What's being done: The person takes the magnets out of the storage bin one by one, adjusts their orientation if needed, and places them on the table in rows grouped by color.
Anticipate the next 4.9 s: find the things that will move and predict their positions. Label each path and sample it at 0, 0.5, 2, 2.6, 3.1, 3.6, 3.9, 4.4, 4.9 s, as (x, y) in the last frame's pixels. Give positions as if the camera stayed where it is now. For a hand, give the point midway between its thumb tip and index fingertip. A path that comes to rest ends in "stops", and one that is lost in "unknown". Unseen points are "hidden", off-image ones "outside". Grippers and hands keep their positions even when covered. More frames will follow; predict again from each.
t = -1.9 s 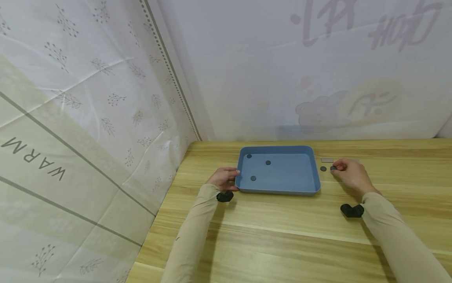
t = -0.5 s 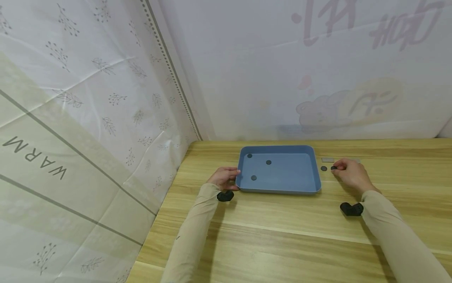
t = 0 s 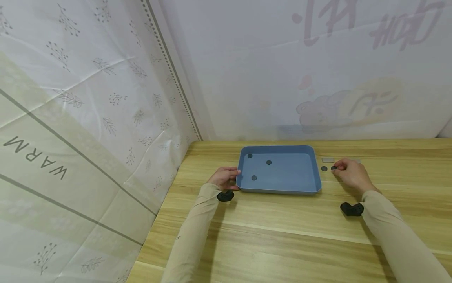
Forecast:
right hand: (329, 169) (328, 166) (282, 162) (260, 172) (251, 175) (249, 178) stops

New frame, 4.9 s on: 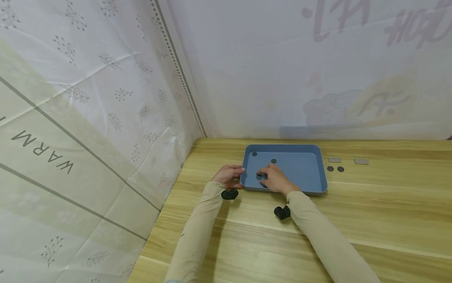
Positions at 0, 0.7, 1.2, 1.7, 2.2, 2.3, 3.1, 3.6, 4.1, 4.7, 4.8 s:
dark round magnet: (258, 177) (259, 179) (260, 180) (261, 180) (261, 179) (261, 179) (262, 178) (263, 175) (267, 172) (275, 169) (277, 168)
right hand: (253, 179) (254, 181) (254, 182) (255, 182) (255, 182) (255, 182) (256, 181) (257, 178) (261, 174) (269, 170) (271, 170)

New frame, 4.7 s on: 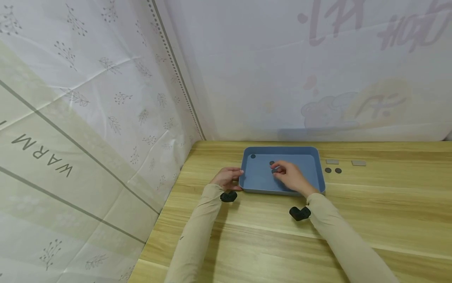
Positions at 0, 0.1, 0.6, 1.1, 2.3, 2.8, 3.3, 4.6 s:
dark round magnet: (273, 171) (275, 170) (285, 166) (297, 162) (323, 159) (336, 159) (343, 160) (356, 168)
right hand: (268, 172) (270, 172) (279, 167) (291, 164) (317, 158) (328, 158) (336, 159) (349, 169)

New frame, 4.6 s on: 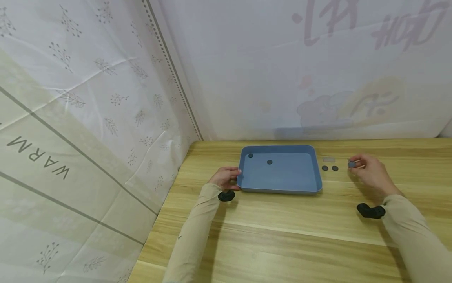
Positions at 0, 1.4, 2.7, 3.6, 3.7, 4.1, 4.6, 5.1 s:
right hand: (345, 165) (340, 169) (340, 168) (327, 152) (323, 152) (299, 154) (280, 161) (272, 164)

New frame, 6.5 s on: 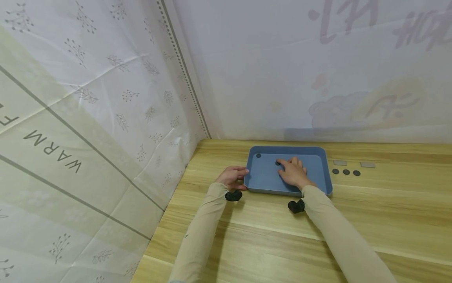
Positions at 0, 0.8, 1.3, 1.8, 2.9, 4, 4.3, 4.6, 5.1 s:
dark round magnet: (278, 164) (280, 167) (281, 170) (282, 171) (286, 168) (290, 166) (291, 166) (294, 165) (300, 164)
right hand: (273, 165) (274, 169) (276, 171) (276, 172) (279, 169) (283, 168) (285, 167) (288, 166) (294, 164)

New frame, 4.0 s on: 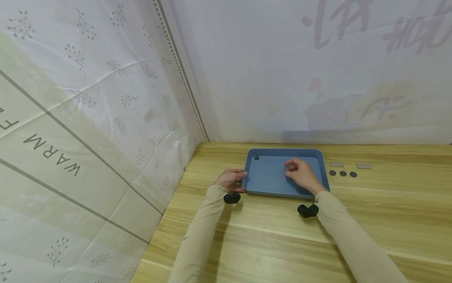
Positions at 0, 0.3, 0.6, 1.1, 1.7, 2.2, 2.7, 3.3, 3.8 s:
dark round magnet: (287, 168) (288, 168) (291, 167) (298, 166) (304, 165) (313, 163) (327, 163) (345, 164) (359, 166)
right hand: (281, 169) (282, 169) (285, 168) (291, 166) (298, 165) (306, 164) (321, 163) (340, 163) (352, 165)

